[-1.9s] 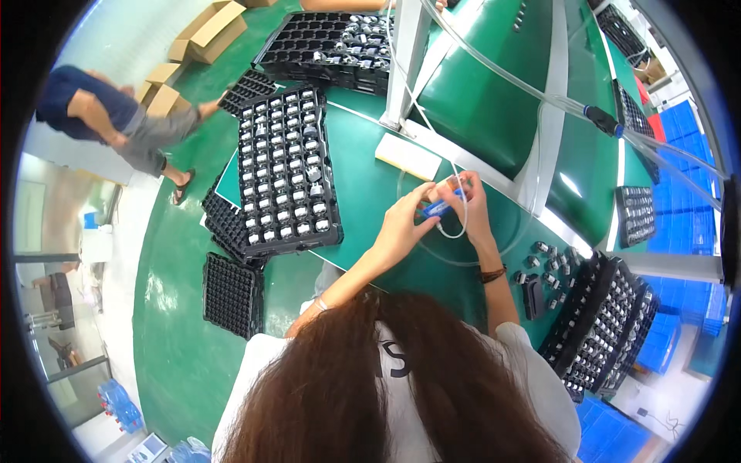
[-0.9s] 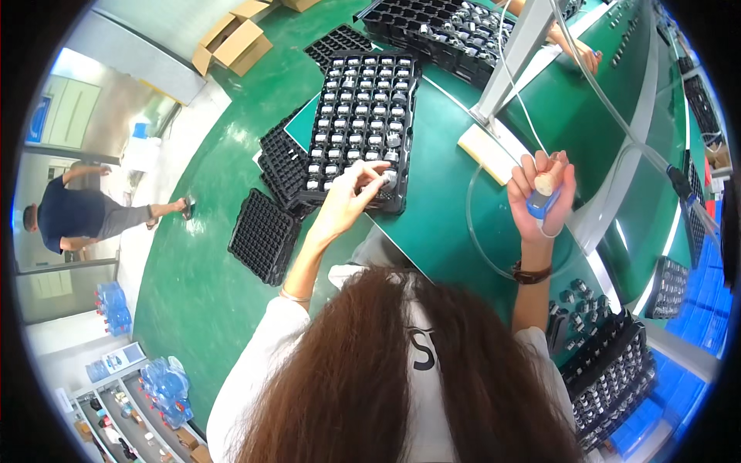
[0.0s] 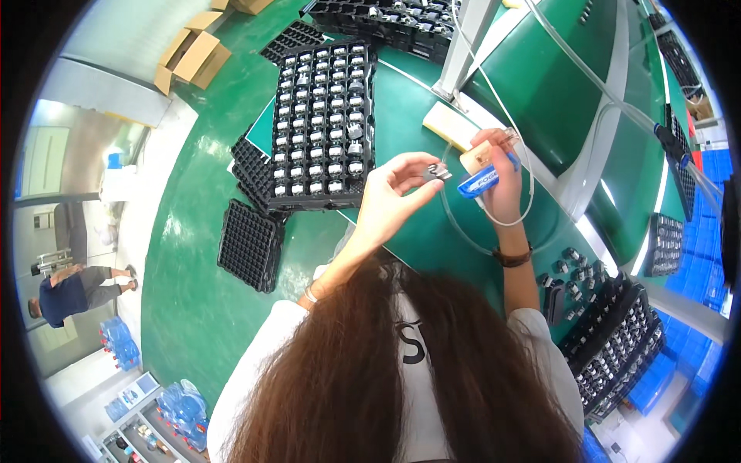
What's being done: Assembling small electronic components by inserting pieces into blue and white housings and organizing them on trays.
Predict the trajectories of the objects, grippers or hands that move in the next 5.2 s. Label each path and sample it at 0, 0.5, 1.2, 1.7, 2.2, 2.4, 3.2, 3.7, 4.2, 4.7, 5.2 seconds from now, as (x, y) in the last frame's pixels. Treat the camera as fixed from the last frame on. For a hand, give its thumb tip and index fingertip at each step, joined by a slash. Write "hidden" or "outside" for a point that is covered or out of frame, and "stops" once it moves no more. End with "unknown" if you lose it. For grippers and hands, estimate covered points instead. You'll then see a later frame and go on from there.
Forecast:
blue and white corded test fixture: (483, 171) (475, 180) (486, 132) (470, 126) (474, 129) (471, 129) (498, 108) (564, 104) (473, 162) (461, 171) (481, 126)
small metal pinned component: (439, 171) (444, 177) (466, 131) hidden hidden hidden hidden hidden (553, 89) stops
small metal pinned component: (336, 186) (336, 186) (336, 186) (336, 186) (316, 189) (330, 190) (370, 169) (425, 158) (442, 161) (428, 174) hidden
left hand: (437, 184)/(433, 151) (441, 184)/(444, 165) (358, 170)/(363, 160) (339, 183)/(337, 165) (327, 191)/(325, 179) (334, 194)/(333, 182) (353, 165)/(366, 159) (420, 160)/(428, 152) (440, 165)/(447, 153) (434, 178)/(437, 162) (363, 167)/(360, 158)
right hand: (494, 147)/(478, 142) (482, 164)/(474, 152) (476, 120)/(480, 117) (462, 141)/(488, 111) (482, 158)/(493, 128) (481, 159)/(492, 130) (485, 102)/(496, 98) (556, 94)/(567, 95) (474, 146)/(463, 142) (456, 159)/(448, 154) (462, 121)/(474, 123)

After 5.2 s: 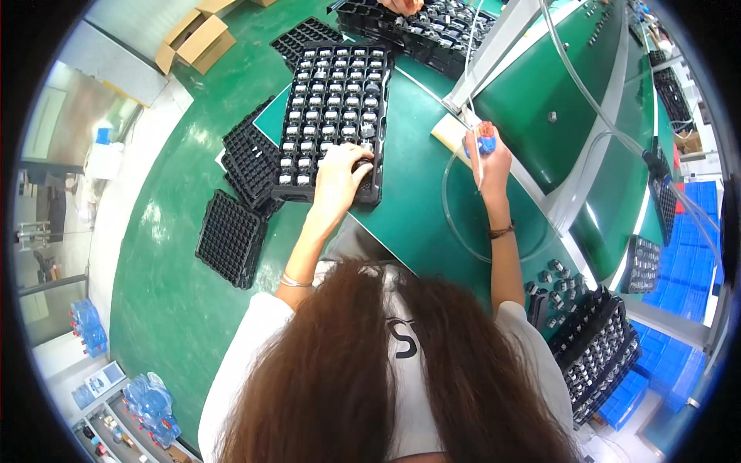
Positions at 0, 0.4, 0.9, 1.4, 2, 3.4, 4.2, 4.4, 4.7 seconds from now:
blue and white corded test fixture: (485, 140) (480, 138) (519, 126) (561, 138) (475, 178) (496, 129) (516, 148) (478, 169) (467, 175)
small metal pinned component: hidden hidden hidden (549, 131) (569, 116) stops
small metal pinned component: (364, 163) (363, 162) (396, 160) (438, 157) (452, 172) hidden (556, 120) stops
small metal pinned component: hidden hidden hidden (344, 163) (344, 163) (385, 160) (448, 160) (456, 166) (446, 171)
left hand: (372, 165)/(369, 156) (359, 166)/(360, 162) (385, 155)/(393, 148) (427, 162)/(431, 154) (447, 178)/(449, 169) (369, 153)/(378, 147) (438, 161)/(443, 152) (447, 168)/(451, 158) (441, 173)/(443, 162)
right hand: (469, 134)/(478, 137) (463, 155)/(490, 135) (505, 119)/(514, 118) (551, 124)/(561, 127) (470, 167)/(463, 163) (481, 123)/(494, 122) (518, 133)/(512, 130) (478, 154)/(471, 149) (463, 167)/(458, 159)

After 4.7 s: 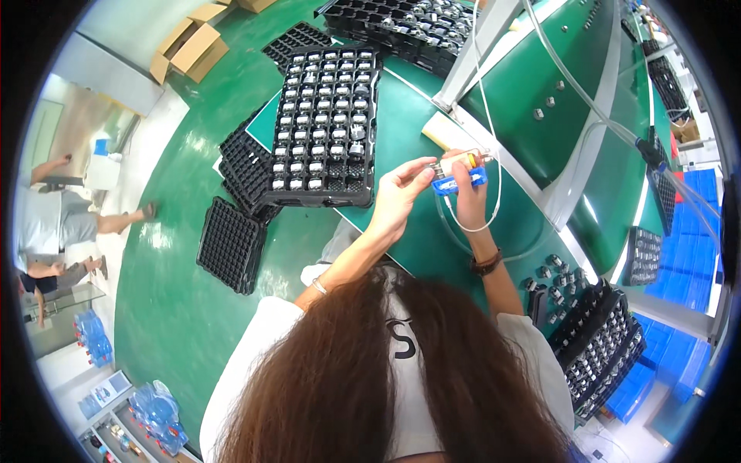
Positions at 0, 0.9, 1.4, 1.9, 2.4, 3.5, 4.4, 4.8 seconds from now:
blue and white corded test fixture: (460, 174) (473, 136) (472, 132) (547, 118) (467, 160) (469, 133) stops
small metal pinned component: (437, 170) hidden hidden hidden (567, 108) stops
small metal pinned component: (337, 149) (337, 151) (367, 156) (405, 161) (441, 158) hidden hidden hidden
small metal pinned component: hidden hidden hidden hidden (357, 149) (355, 147) (365, 161) (372, 169)
left hand: (433, 172)/(435, 161) (336, 154)/(334, 148) (354, 148)/(368, 147) (396, 158)/(401, 150) (432, 160)/(437, 152) (355, 151)/(353, 143) (358, 163)/(352, 134) (362, 168)/(358, 142)
right hand: (455, 166)/(450, 158) (452, 147)/(480, 128) (455, 132)/(473, 124) (535, 110)/(546, 114) (467, 148)/(458, 144) (459, 158)/(487, 137) (454, 135)/(468, 126) (455, 136)/(466, 126)

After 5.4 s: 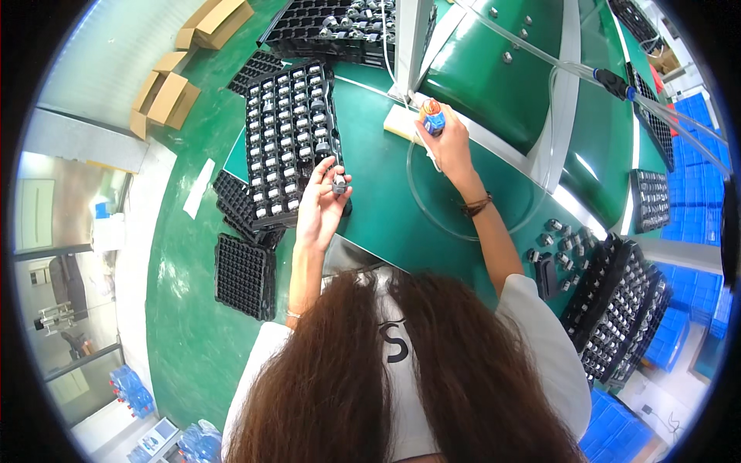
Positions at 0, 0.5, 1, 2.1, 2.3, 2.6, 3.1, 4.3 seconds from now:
blue and white corded test fixture: (433, 119) (428, 119) (427, 120) (515, 79) (506, 92) (438, 149) (422, 161) (430, 118)
small metal pinned component: (339, 185) (338, 187) (342, 188) (366, 160) (383, 153) (402, 155) (385, 169) hidden
small metal pinned component: hidden hidden hidden hidden hidden (291, 205) (291, 205) (294, 184)
left hand: (330, 185)/(331, 159) (332, 187)/(333, 162) (335, 187)/(337, 164) (363, 165)/(370, 153) (380, 157)/(387, 147) (403, 162)/(407, 149) (395, 173)/(394, 155) (282, 180)/(290, 178)
right hand: (416, 121)/(431, 111) (411, 124)/(423, 112) (411, 124)/(423, 114) (502, 75)/(515, 77) (498, 82)/(499, 82) (432, 139)/(424, 132) (410, 154)/(404, 147) (410, 129)/(430, 105)

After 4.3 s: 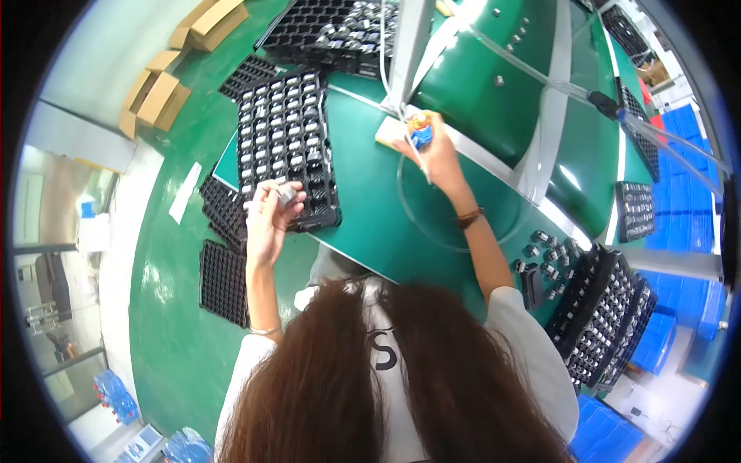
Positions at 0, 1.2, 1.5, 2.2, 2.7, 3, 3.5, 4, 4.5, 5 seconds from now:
blue and white corded test fixture: (420, 131) (418, 166) (410, 165) (421, 136) (443, 115) (502, 97) (511, 99) (425, 165) (417, 155) (428, 130)
small metal pinned component: (285, 193) (391, 168) (378, 172) hidden hidden hidden (491, 98) (478, 82) stops
small metal pinned component: hidden (278, 199) (278, 199) (275, 195) (325, 181) (341, 173) (379, 166) (393, 171) (385, 163) hidden
left hand: (272, 189)/(281, 188) (389, 168)/(395, 159) (379, 176)/(376, 158) (275, 198)/(272, 196) (317, 179)/(326, 172) (334, 168)/(340, 155) (372, 168)/(379, 159) (393, 173)/(394, 159) (359, 185)/(347, 160) (266, 226)/(264, 218)
right hand: (401, 142)/(421, 119) (415, 153)/(406, 150) (408, 152)/(400, 148) (420, 159)/(437, 134) (426, 114)/(436, 108) (487, 91)/(500, 87) (494, 88)/(505, 88) (423, 150)/(412, 150) (414, 144)/(406, 141) (406, 136)/(422, 125)

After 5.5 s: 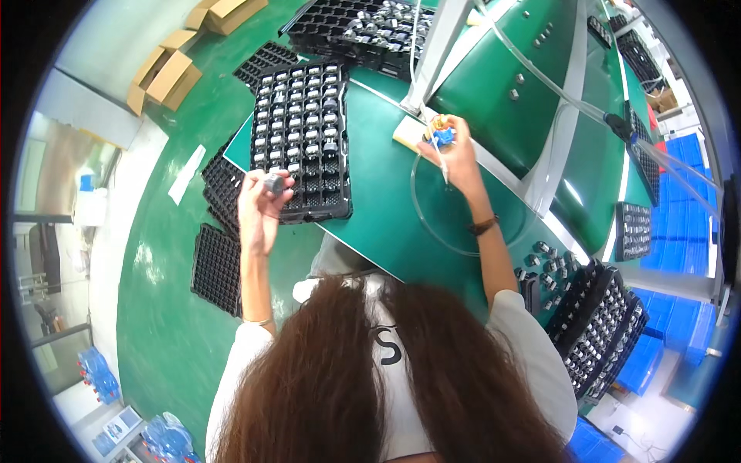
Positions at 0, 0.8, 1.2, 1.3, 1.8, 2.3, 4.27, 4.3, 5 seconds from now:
blue and white corded test fixture: (442, 133) (521, 105) (445, 161) (439, 168) (425, 170) (444, 138) (433, 175) (432, 174) (440, 136)
small metal pinned component: (274, 184) (394, 168) (415, 167) (417, 168) (398, 175) hidden (500, 98) stops
small metal pinned component: hidden hidden hidden (273, 188) (273, 188) (272, 190) (409, 176) (407, 175) hidden
left hand: (263, 179)/(269, 178) (383, 165)/(391, 160) (407, 169)/(413, 161) (409, 171)/(415, 163) (393, 180)/(388, 162) (271, 198)/(269, 190) (409, 182)/(407, 161) (408, 183)/(406, 162) (287, 177)/(285, 171)
right hand: (424, 142)/(444, 122) (509, 97)/(519, 97) (448, 146)/(436, 144) (439, 154)/(426, 151) (423, 158)/(414, 155) (428, 139)/(440, 132) (424, 169)/(418, 162) (422, 169)/(416, 163) (428, 147)/(444, 128)

